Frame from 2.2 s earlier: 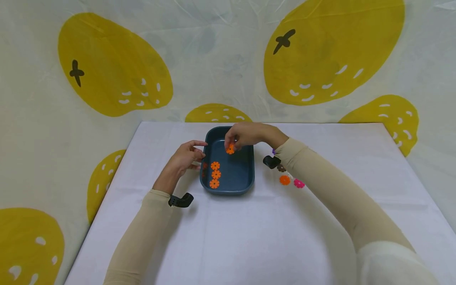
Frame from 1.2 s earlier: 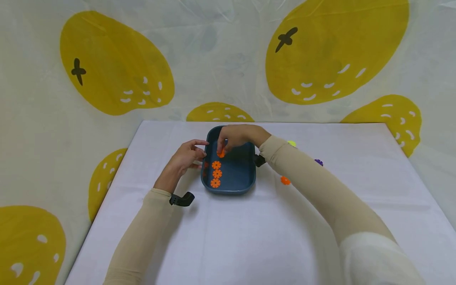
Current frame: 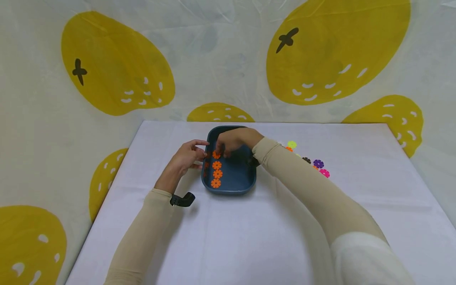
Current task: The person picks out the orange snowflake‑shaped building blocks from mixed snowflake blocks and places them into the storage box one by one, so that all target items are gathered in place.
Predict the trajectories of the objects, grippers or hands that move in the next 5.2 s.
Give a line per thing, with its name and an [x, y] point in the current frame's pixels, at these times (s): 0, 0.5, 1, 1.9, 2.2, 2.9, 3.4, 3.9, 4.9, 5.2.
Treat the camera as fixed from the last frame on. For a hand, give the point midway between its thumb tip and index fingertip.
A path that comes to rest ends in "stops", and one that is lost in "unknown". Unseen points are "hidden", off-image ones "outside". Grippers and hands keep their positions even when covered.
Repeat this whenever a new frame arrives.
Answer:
right hand: [225, 156] [226, 156] [229, 155] [241, 152] [247, 150] [264, 152] [274, 161] [282, 169] [291, 181] [291, 181]

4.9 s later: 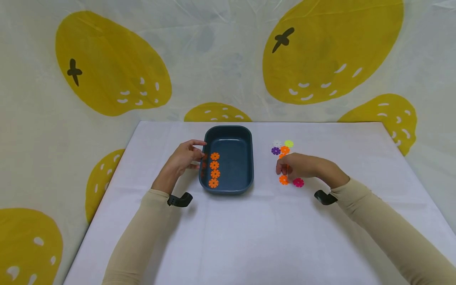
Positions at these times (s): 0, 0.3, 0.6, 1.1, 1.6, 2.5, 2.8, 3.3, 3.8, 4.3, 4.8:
orange snowflake block: [284, 180] [283, 179] [283, 179] [282, 179] [282, 178] [280, 172] [279, 170] [278, 169] [276, 160] [273, 154] [268, 148]
right hand: [288, 180] [288, 180] [288, 181] [288, 181] [288, 182] [284, 179] [283, 177] [282, 171] [283, 163] [278, 157] [272, 151]

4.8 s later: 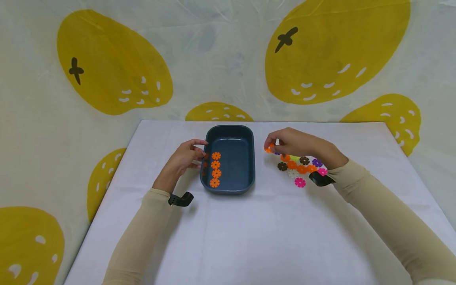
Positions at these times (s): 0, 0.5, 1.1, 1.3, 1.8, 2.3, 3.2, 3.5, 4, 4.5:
orange snowflake block: [270, 149] [267, 148] [259, 148] [255, 147] [248, 146] [238, 146] [225, 145] [221, 145] [219, 146] [217, 146]
right hand: [273, 152] [269, 151] [262, 151] [259, 150] [251, 148] [241, 148] [229, 145] [225, 145] stops

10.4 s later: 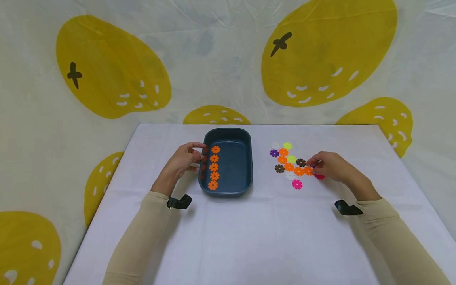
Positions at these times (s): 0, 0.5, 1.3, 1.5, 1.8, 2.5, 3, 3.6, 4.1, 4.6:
orange snowflake block: [309, 171] [309, 171] [309, 172] [309, 171] [308, 171] [308, 172] [303, 171] [295, 169] [287, 165] [278, 163]
right hand: [316, 168] [314, 171] [313, 173] [313, 172] [314, 173] [313, 174] [311, 171] [303, 167] [295, 165] [286, 164]

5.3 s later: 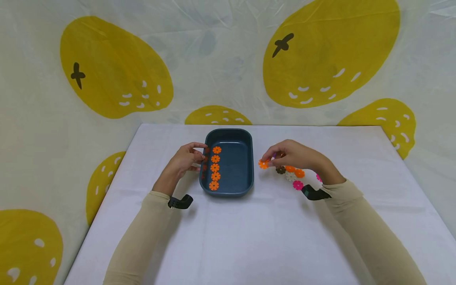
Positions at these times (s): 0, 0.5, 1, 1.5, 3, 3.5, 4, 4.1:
orange snowflake block: [264, 164] [253, 164] [244, 166] [237, 168] [229, 182] [227, 185] stops
right hand: [271, 164] [259, 163] [250, 166] [242, 167] [232, 180] [233, 183] [235, 178] [236, 177]

